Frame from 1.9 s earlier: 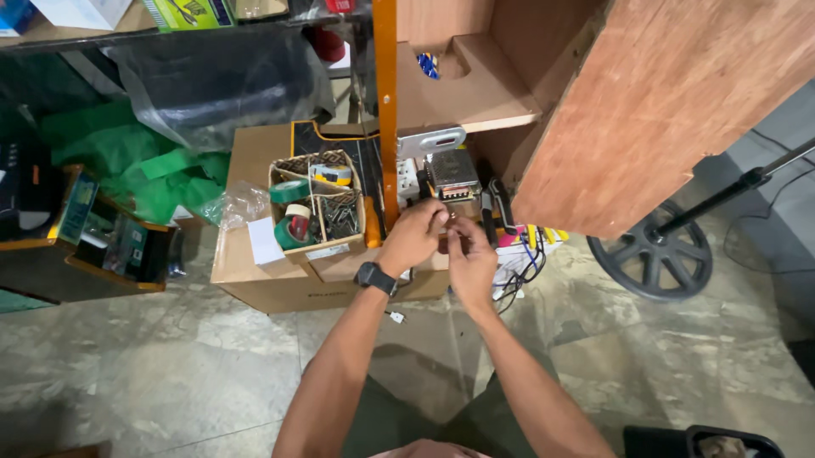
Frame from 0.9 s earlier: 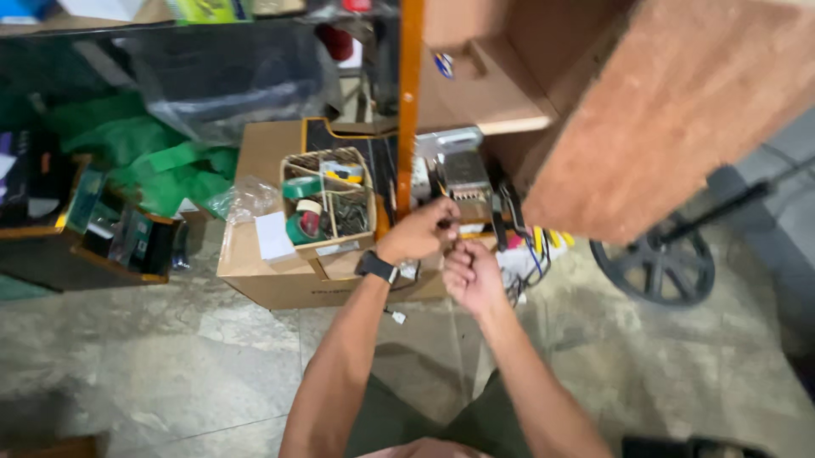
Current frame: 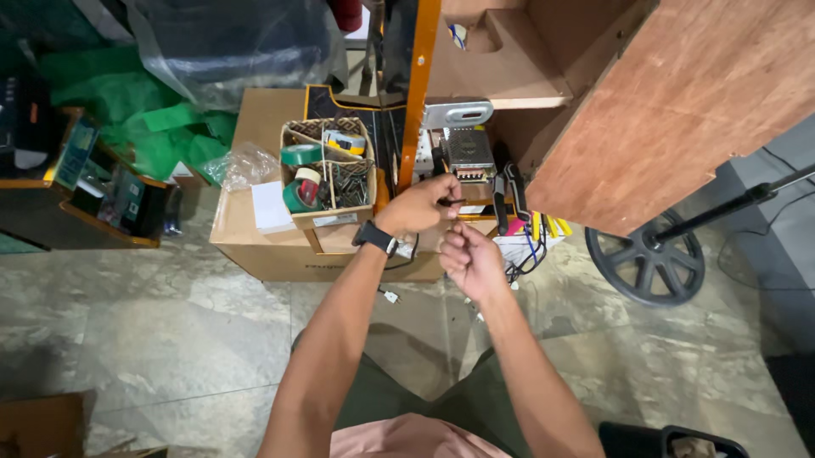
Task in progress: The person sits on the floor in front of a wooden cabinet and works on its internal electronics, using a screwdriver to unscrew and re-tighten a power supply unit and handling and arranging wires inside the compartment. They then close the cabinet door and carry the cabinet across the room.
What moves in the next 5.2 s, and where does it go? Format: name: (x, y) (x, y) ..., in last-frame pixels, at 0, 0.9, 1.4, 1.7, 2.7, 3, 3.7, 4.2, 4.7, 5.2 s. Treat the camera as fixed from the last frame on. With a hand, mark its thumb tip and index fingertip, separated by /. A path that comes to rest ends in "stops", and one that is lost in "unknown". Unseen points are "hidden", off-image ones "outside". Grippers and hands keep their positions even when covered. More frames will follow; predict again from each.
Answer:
orange-handled screwdriver: (381, 184) (381, 184) (381, 184) (381, 184) (381, 184) (379, 183) (365, 175) (491, 208) (538, 163) (536, 157)
left hand: (452, 213)/(454, 198) (459, 204)/(456, 206) (457, 214)/(460, 210) (457, 213)/(464, 207) (429, 235)/(434, 230) (379, 224)/(389, 207) (368, 188)/(359, 160) (494, 222)/(497, 179) (432, 212)/(473, 194) (442, 203)/(467, 191)
right hand: (456, 226)/(451, 228) (473, 218)/(475, 201) (467, 219)/(460, 224) (468, 220)/(469, 218) (455, 247)/(452, 248) (436, 252)/(436, 254) (433, 258)/(436, 252) (490, 233)/(502, 181) (542, 166)/(566, 149) (539, 152)/(570, 129)

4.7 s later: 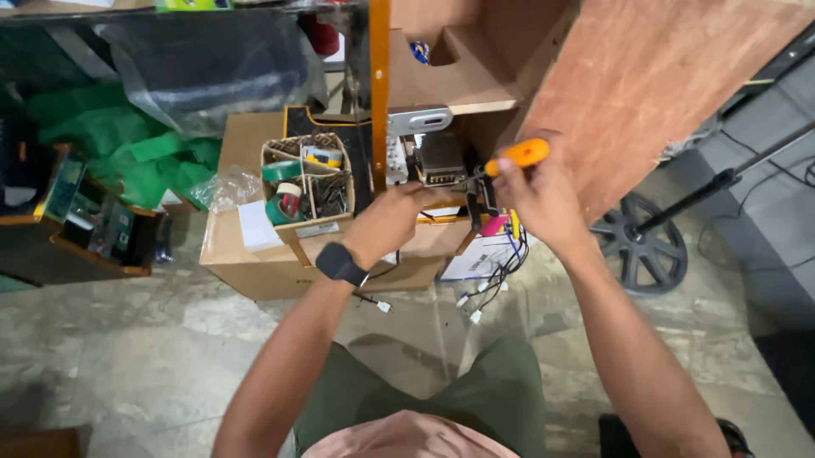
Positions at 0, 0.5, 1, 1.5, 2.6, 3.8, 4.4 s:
orange-handled screwdriver: (503, 163) (500, 157) (492, 154) (493, 165) (500, 181) (476, 155) (474, 136)
black power cable: (427, 214) (427, 192) (428, 203) hidden hidden hidden hidden
left hand: (409, 215)/(445, 195) (420, 208)/(442, 195) (433, 214)/(432, 212) (431, 193)/(426, 190) (434, 190)/(427, 190) (436, 191)/(430, 183) (435, 195)/(434, 174)
right hand: (505, 164)/(526, 148) (500, 152)/(527, 129) (491, 156)/(508, 134) (494, 170)/(505, 150) (500, 177)/(520, 163) (484, 161)/(493, 131) (480, 135)/(489, 106)

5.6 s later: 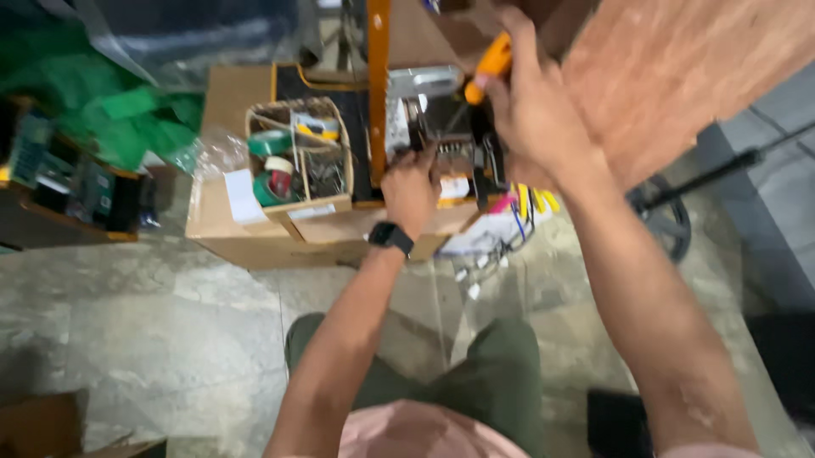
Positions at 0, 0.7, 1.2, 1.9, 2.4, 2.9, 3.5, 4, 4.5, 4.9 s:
left hand: (436, 167)/(437, 141) (434, 161)/(426, 147) (435, 165)/(420, 156) (433, 163)/(420, 153) (424, 166)/(423, 158) (429, 186)/(424, 165) (429, 185)/(430, 173) (430, 174)/(429, 171) (435, 161)/(428, 163) (431, 162)/(426, 164)
right hand: (482, 76)/(510, 21) (486, 53)/(513, 32) (507, 60)/(521, 49) (488, 53)/(503, 38) (484, 48)/(509, 28) (472, 58)/(506, 32) (483, 52)/(508, 38) (475, 37)/(508, 35) (483, 55)/(510, 31) (487, 50)/(503, 37)

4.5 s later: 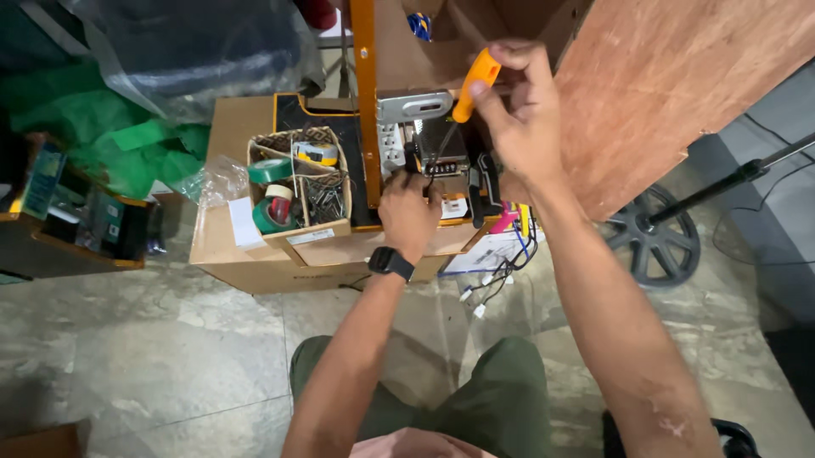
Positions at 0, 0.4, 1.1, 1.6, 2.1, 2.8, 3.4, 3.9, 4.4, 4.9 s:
right hand: (474, 84)/(499, 61) (477, 79)/(492, 66) (475, 78)/(484, 62) (468, 86)/(483, 69) (460, 95)/(483, 64) (459, 94)/(488, 64) (459, 89)/(488, 62) (460, 88)/(489, 57) (460, 88)/(489, 61) (462, 86)/(490, 66)

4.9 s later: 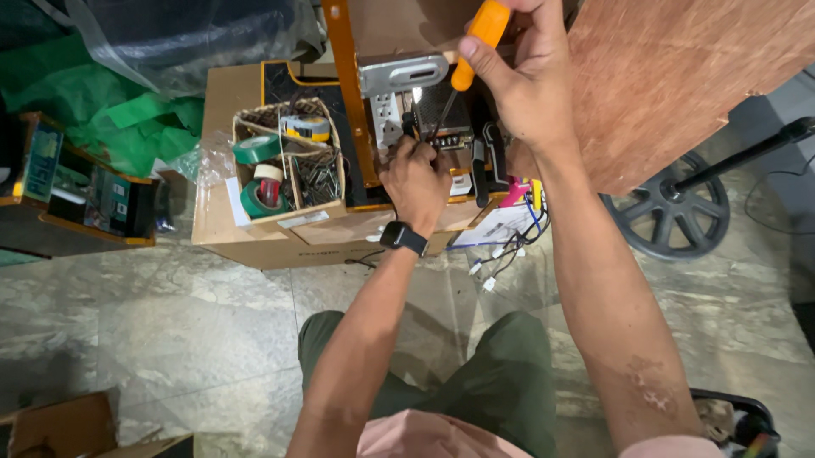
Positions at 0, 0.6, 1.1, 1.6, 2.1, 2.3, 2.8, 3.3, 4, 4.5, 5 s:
orange-handled screwdriver: (465, 71) (492, 133) (490, 168) (489, 191) (496, 200) (499, 204) (497, 183) (511, 112) stops
left hand: (440, 157)/(433, 162) (430, 157)/(435, 155) (438, 160)/(442, 152) (445, 163)/(444, 155) (444, 162)/(446, 155) (445, 166)/(445, 159) (439, 158)/(435, 151) (442, 161)/(440, 154) (439, 154)/(437, 147) (439, 151)/(426, 135) (439, 150)/(426, 135)
right hand: (463, 42)/(495, 15) (469, 147)/(477, 122) (463, 159)/(459, 155) (454, 149)/(456, 159) (451, 160)/(449, 153) (456, 149)/(460, 158) (486, 151)/(495, 120) (513, 96)/(534, 59) (513, 99)/(537, 63) (512, 100)/(536, 63) (511, 101)/(527, 73)

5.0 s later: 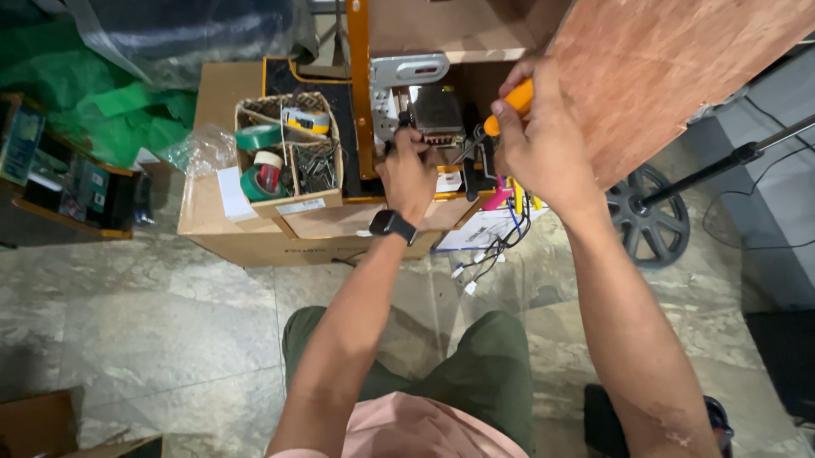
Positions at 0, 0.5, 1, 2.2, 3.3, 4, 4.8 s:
orange-handled screwdriver: (499, 120) (494, 105) (485, 87) (467, 70) (472, 71) (464, 69) (467, 77)
left hand: (429, 152)/(417, 137) (429, 152)/(414, 137) (433, 151)/(425, 135) (433, 152)/(428, 131) (420, 166)/(431, 153) (423, 174)/(431, 146) (425, 167)/(427, 157)
right hand: (500, 105)/(515, 80) (501, 101)/(527, 63) (488, 84)/(507, 49) (457, 58)/(499, 11) (476, 32)/(498, 20) (465, 36)/(488, 15) (468, 34)/(495, 25)

